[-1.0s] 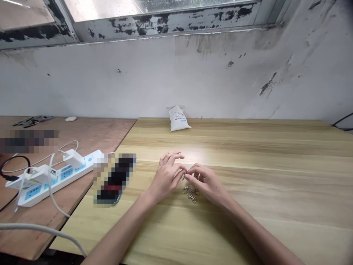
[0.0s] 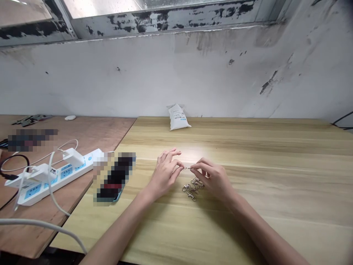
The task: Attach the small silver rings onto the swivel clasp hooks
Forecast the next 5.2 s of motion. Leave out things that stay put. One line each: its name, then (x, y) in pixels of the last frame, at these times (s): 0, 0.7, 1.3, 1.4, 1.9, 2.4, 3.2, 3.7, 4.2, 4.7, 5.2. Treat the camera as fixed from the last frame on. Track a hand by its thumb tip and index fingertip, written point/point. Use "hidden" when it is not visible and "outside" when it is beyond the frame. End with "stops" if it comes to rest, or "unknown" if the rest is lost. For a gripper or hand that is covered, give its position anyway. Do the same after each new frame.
silver swivel clasp: (178, 153) (178, 153) (178, 153) (178, 153) (182, 160) (187, 169) (190, 175) (190, 174) (186, 166) (188, 170) hidden
left hand: (182, 167)/(183, 169) (179, 168)/(181, 171) (172, 163)/(173, 163) (174, 155)/(175, 149) (178, 151)/(177, 156) (185, 166)/(185, 167) (184, 172)/(189, 174) (186, 172)/(189, 175) (181, 166)/(183, 168) (183, 168)/(185, 170) (179, 170)/(180, 171)
right hand: (193, 169)/(190, 171) (181, 191)/(177, 195) (199, 172)/(199, 175) (195, 174)/(196, 178) (196, 172)/(197, 177) (190, 173)/(186, 165) (190, 172)/(195, 184) (190, 170)/(191, 181) (192, 178)/(190, 177) (191, 172)/(188, 172) (193, 177)/(182, 175)

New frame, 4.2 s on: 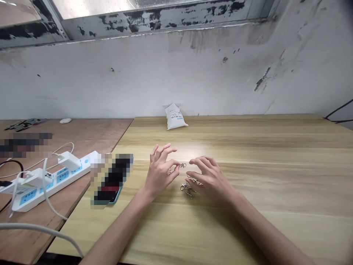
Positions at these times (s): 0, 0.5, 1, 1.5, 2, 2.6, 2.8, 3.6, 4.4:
bunch of silver clasps: (190, 186) (190, 186) (190, 186) (190, 186) (189, 177) (188, 167) (183, 170) (191, 170) (191, 170)
bunch of small silver rings: hidden hidden hidden (166, 177) (166, 174) (166, 170) stops
left hand: (178, 165)/(180, 167) (180, 167)/(182, 169) (177, 169)/(178, 171) (163, 172)/(165, 171) (177, 172)/(181, 161) (173, 167)/(174, 167) (173, 166)/(175, 167) (173, 164)/(175, 165) (176, 166)/(177, 168)
right hand: (189, 176)/(187, 175) (188, 170)/(185, 171) (190, 176)/(179, 174) (195, 172)/(189, 169) (182, 179)/(176, 166) (185, 170)/(184, 167) (185, 168)/(187, 173) (186, 166)/(184, 167) (184, 166)/(181, 167)

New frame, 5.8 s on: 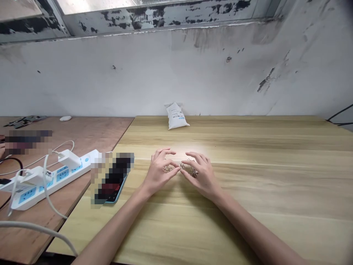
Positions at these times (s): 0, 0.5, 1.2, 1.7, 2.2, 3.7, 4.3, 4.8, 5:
silver swivel clasp: (183, 166) (181, 168) (181, 173) (183, 184) (178, 186) stops
small silver ring: (180, 167) (179, 169) (178, 172) (178, 182) (173, 186) stops
left hand: (178, 167)/(177, 169) (179, 167)/(178, 169) (177, 169)/(177, 175) (175, 177)/(174, 182) (164, 161)/(164, 160) (179, 171)/(179, 170) (183, 172)/(182, 173) (180, 172)/(180, 174) (179, 172)/(179, 175)
right hand: (183, 169)/(181, 163) (183, 169)/(180, 169) (183, 174)/(183, 179) (194, 162)/(194, 165) (192, 162)/(191, 167) (185, 168)/(182, 168) (182, 172)/(178, 173) (182, 174)/(179, 175) (183, 175)/(181, 178)

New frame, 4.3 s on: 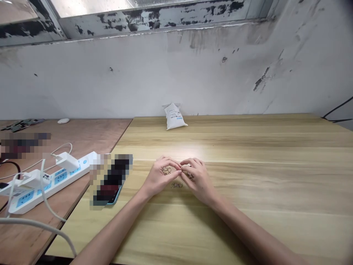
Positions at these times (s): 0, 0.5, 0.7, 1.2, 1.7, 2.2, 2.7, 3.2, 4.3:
silver swivel clasp: (181, 169) (179, 172) (179, 174) (179, 181) (178, 188) stops
silver swivel clasp: hidden hidden hidden hidden hidden hidden (188, 168) (185, 165) (179, 170)
small silver ring: (180, 169) (178, 172) (178, 174) (176, 182) (175, 192) stops
small silver ring: hidden hidden hidden hidden hidden hidden (169, 164) (170, 164) (177, 169)
left hand: (181, 171)/(181, 172) (179, 172)/(178, 173) (178, 172)/(178, 175) (174, 172)/(173, 176) (166, 167)/(168, 166) (167, 164)/(169, 166) (169, 163)/(169, 164) (169, 164)/(170, 164) (178, 170)/(179, 171)
right hand: (180, 171)/(177, 172) (181, 174)/(178, 174) (182, 175)/(179, 177) (193, 164)/(193, 169) (191, 167)/(188, 169) (191, 167)/(191, 173) (192, 168)/(190, 169) (189, 166)/(188, 167) (177, 173)/(172, 171)

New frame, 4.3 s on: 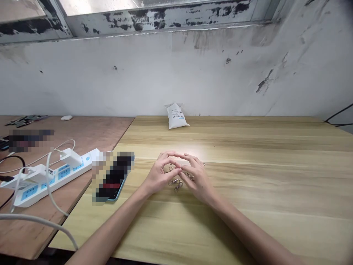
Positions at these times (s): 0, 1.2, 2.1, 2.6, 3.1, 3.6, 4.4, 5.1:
silver swivel clasp: (180, 169) (180, 173) (173, 182) (169, 187) stops
silver swivel clasp: hidden hidden hidden (190, 174) (183, 176) (184, 173) (182, 167) (181, 168)
small silver ring: hidden hidden hidden hidden (173, 162) (174, 158) (179, 167) hidden
left hand: (180, 168)/(181, 170) (176, 170)/(180, 174) (179, 190)/(183, 186) (171, 170)/(175, 169) (172, 161)/(174, 164) (173, 159)/(175, 158) (178, 166)/(178, 168) (181, 165)/(181, 166)
right hand: (179, 171)/(174, 170) (181, 173)/(179, 182) (194, 188)/(187, 178) (194, 174)/(193, 178) (189, 172)/(191, 178) (190, 170)/(193, 175) (186, 166)/(185, 168) (181, 168)/(176, 169)

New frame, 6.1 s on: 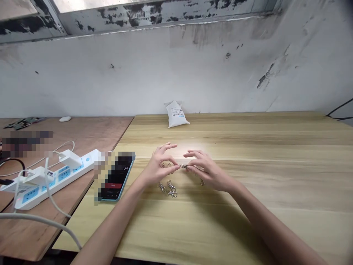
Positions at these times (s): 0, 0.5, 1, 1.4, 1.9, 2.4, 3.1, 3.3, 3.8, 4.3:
silver swivel clasp: (184, 166) (185, 167) (179, 198) stops
silver swivel clasp: hidden hidden (200, 160) (198, 158) (192, 161) (187, 164) (182, 166) (182, 169) (181, 167) (181, 165)
small silver ring: (181, 166) (183, 167) (176, 194) stops
small silver ring: hidden hidden hidden (171, 161) (173, 161) (174, 162) (180, 166) (180, 167) (181, 163) (179, 161)
left hand: (179, 167)/(178, 168) (173, 171)/(173, 168) (170, 164)/(170, 166) (170, 160)/(170, 162) (173, 163)/(176, 161) (172, 161)/(174, 163) (179, 167)/(183, 166) (181, 166)/(177, 167) (180, 163)/(183, 162) (180, 161)/(180, 165)
right hand: (188, 168)/(185, 173) (189, 168)/(188, 172) (206, 158)/(205, 161) (200, 157)/(200, 164) (194, 162)/(193, 163) (189, 164)/(188, 167) (183, 167)/(181, 169) (183, 168)/(182, 170) (183, 166)/(183, 167) (185, 164)/(185, 166)

